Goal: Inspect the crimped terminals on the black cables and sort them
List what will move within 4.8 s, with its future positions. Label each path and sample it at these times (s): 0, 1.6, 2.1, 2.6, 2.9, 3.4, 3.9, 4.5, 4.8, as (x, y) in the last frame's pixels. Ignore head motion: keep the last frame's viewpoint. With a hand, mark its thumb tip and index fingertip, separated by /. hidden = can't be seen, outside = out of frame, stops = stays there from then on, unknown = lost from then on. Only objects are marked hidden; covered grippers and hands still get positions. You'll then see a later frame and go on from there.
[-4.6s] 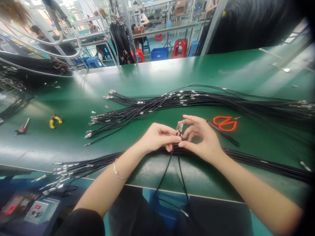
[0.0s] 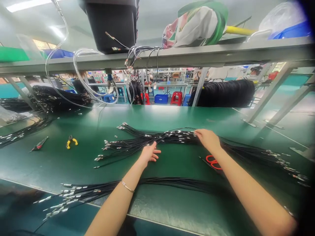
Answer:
black cable with crimped terminals: (195, 131) (171, 225) (165, 231) (161, 219) (163, 201) (165, 197) (165, 198) (167, 197) (182, 198)
left hand: (156, 142)/(157, 147) (165, 157)/(165, 160) (161, 151)/(163, 156) (165, 155)/(166, 160) (174, 162)/(172, 165) (175, 162)/(175, 163) (175, 164)/(177, 162) (177, 168)/(178, 168) (183, 179)/(185, 179)
right hand: (196, 132)/(195, 133) (222, 182)/(230, 195) (228, 184)/(246, 199) (178, 161)/(178, 163) (173, 172)/(181, 174) (170, 179)/(177, 181) (170, 181)/(174, 181) (174, 174)/(175, 177) (181, 157)/(185, 167)

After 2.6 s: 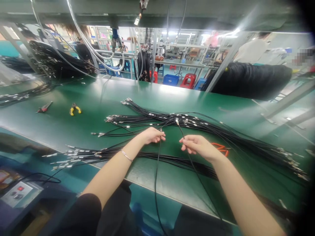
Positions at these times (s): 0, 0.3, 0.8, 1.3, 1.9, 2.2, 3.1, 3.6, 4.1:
black cable with crimped terminals: (156, 187) (160, 174) (162, 172) (162, 173) (164, 172) (179, 175) (181, 177) stops
left hand: (168, 135)/(167, 140) (176, 143)/(174, 145) (178, 142)/(178, 144) (178, 145)/(179, 143) (180, 149)/(180, 149) (184, 159)/(185, 159) (187, 161)/(187, 162) stops
right hand: (182, 142)/(181, 145) (174, 151)/(181, 155) (170, 157)/(176, 160) (170, 159)/(173, 159) (175, 153)/(175, 156) (186, 139)/(187, 149) (180, 143)/(188, 154) stops

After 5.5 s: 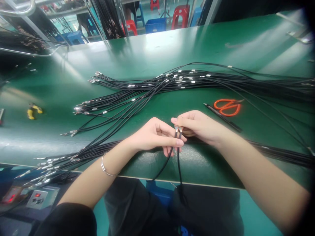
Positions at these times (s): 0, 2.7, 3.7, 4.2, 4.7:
black cable with crimped terminals: (179, 165) (160, 169) stops
black cable with crimped terminals: hidden hidden (207, 62) (191, 107) (172, 161)
left hand: (184, 146)/(187, 143) (132, 100)/(128, 96) (75, 145)/(74, 147) (137, 116)/(150, 116) (164, 111)/(166, 115)

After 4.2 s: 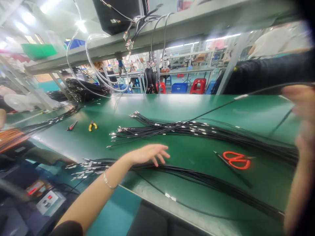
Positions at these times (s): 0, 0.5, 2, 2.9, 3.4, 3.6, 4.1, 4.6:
black cable with crimped terminals: (202, 150) (182, 194) (188, 187) (182, 185) (182, 186) (182, 186) (181, 186) (181, 189)
left hand: (163, 144)/(169, 148) (180, 147)/(181, 151) (185, 154)/(186, 149) (185, 155)/(188, 155) (187, 158)/(191, 150) (187, 159)/(192, 153) (192, 170)/(194, 171) (192, 173)/(199, 167)

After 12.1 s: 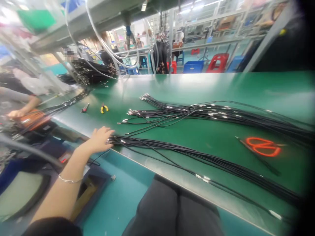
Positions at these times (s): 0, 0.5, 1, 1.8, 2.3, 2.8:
black cable with crimped terminals: (202, 178) (204, 163) hidden hidden hidden hidden
black cable with crimped terminals: (207, 178) (207, 162) hidden hidden hidden hidden
black cable with crimped terminals: hidden hidden hidden (238, 108) (216, 133) (186, 168)
left hand: (113, 142)/(116, 132) (188, 164)/(185, 149) (197, 135)/(189, 134) (186, 116)/(184, 119) (175, 104)/(183, 113) (200, 141)/(190, 150)

